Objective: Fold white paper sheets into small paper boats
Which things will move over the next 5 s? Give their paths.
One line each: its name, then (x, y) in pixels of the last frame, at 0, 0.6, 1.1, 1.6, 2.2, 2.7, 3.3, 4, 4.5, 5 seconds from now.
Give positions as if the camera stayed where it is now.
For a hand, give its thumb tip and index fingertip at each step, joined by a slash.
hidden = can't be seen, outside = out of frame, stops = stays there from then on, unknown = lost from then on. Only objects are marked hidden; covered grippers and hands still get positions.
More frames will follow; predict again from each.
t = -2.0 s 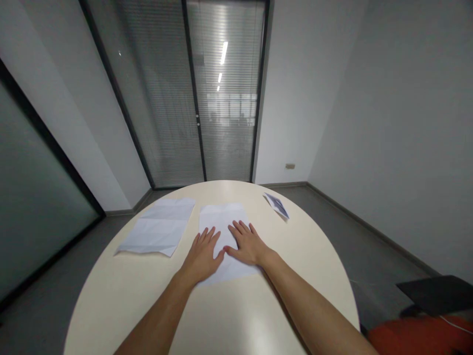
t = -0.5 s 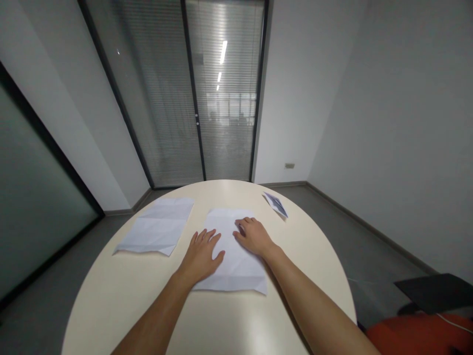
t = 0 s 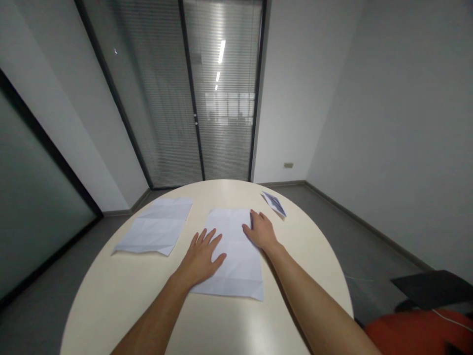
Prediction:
white paper sheet: (231, 248) (231, 245) (227, 243) (226, 244) (225, 246) (226, 245) (225, 238) (225, 233) (225, 217) (232, 226)
left hand: (223, 254)/(221, 236) (217, 247)/(220, 237) (216, 246)/(218, 235) (216, 246)/(219, 233) (216, 245)/(219, 233) (208, 236)/(212, 234) (201, 232)/(203, 225) (200, 232)/(205, 230) (203, 234)/(211, 234) (215, 251)/(225, 249)
right hand: (245, 224)/(251, 211) (253, 216)/(255, 209) (230, 249)/(229, 230) (230, 248)/(229, 230) (232, 244)/(231, 231) (237, 234)/(236, 229) (247, 221)/(248, 221) (254, 208)/(248, 215) (253, 210)/(251, 205) (254, 216)/(259, 206)

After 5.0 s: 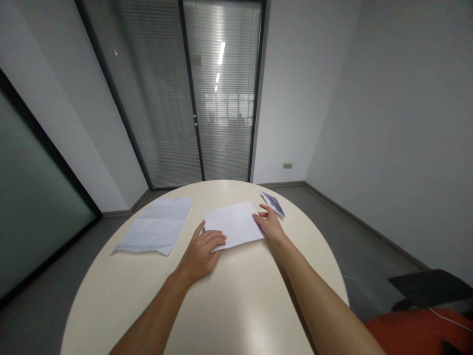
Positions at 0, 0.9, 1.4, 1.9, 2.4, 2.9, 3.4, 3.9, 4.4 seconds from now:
white paper sheet: (232, 225) (226, 245) (224, 243) stops
left hand: (216, 249)/(226, 246) (226, 254)/(225, 237) (220, 249)/(217, 232) (216, 246)/(215, 231) (216, 245)/(214, 232) (216, 245)/(214, 232) (216, 245)/(214, 231) (214, 244)/(212, 231) (213, 243)/(209, 230)
right hand: (254, 215)/(259, 205) (230, 241)/(229, 228) unknown

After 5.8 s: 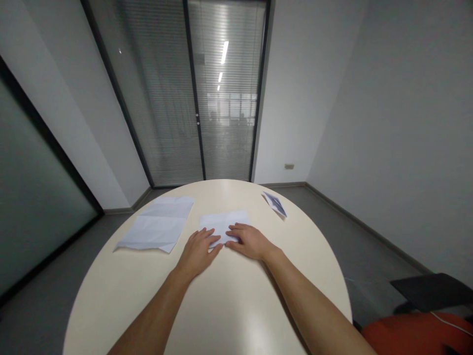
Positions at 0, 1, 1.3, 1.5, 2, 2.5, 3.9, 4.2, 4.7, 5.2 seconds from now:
white paper sheet: (222, 228) (225, 226) (224, 227) (222, 222) (224, 238) stops
left hand: (221, 245)/(221, 237) (205, 231)/(207, 231) (202, 227)/(205, 227) (196, 225)/(197, 220) (200, 229)/(203, 227) (214, 245)/(221, 237) (222, 248)/(224, 236) (220, 249)/(220, 234) (216, 243)/(214, 231) (218, 246)/(221, 235)
right hand: (227, 245)/(225, 234) (244, 223)/(245, 220) (243, 223)/(245, 214) (245, 219)/(246, 210) (250, 216)/(250, 211) (238, 236)/(233, 230) (228, 241)/(220, 233) (226, 244)/(225, 228) (226, 245)/(223, 230) (231, 239)/(226, 229)

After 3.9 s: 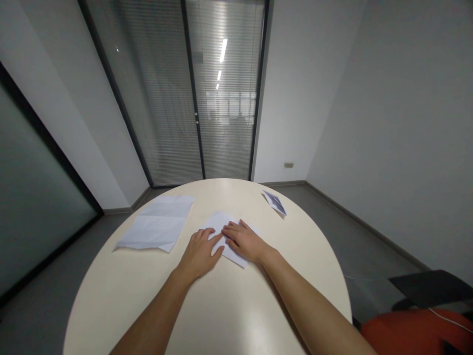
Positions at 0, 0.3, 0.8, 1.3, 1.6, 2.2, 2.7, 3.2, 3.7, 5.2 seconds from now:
white paper sheet: (223, 240) (223, 240) (222, 238) (225, 239) (221, 235) (220, 234) (221, 232) stops
left hand: (222, 247)/(224, 235) (220, 248)/(220, 233) (216, 242)/(214, 230) (218, 245)/(220, 234) (215, 242)/(215, 231) (216, 243)/(214, 231) (219, 249)/(222, 238) (219, 247)/(220, 243) (216, 243)/(217, 246) (214, 241)/(221, 237)
right hand: (227, 241)/(220, 233) (226, 244)/(225, 228) (226, 245)/(223, 229) (230, 238)/(226, 228) (226, 249)/(223, 230) (226, 255)/(224, 231) (228, 257)/(224, 233) (230, 249)/(229, 246) (233, 231)/(232, 235) (232, 235)/(225, 229)

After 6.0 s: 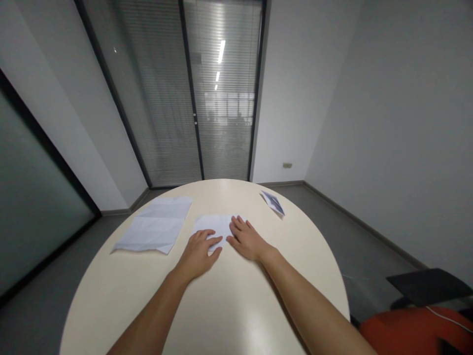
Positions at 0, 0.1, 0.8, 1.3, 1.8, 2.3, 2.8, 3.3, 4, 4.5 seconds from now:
left hand: (218, 248)/(223, 238) (220, 249)/(225, 238) (220, 252)/(226, 238) (219, 252)/(225, 238) (220, 254)/(225, 240) (220, 251)/(226, 244) (221, 247)/(223, 245) (222, 244)/(221, 238) (216, 240)/(209, 216) (215, 243)/(218, 232)

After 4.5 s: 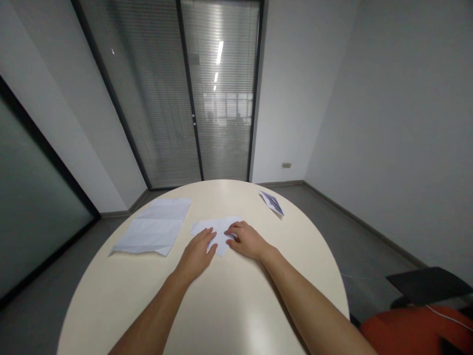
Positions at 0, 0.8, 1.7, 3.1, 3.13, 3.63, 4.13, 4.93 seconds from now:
white paper sheet: (220, 235) (218, 235) (216, 235) (217, 237) (217, 237) (218, 236) (221, 236) (225, 256)
left hand: (215, 244)/(217, 233) (220, 248)/(216, 231) (216, 244)/(204, 230) (220, 251)/(213, 232) (220, 251)/(213, 233) (217, 246)/(214, 234) (218, 246)/(217, 235) (216, 249)/(222, 238)

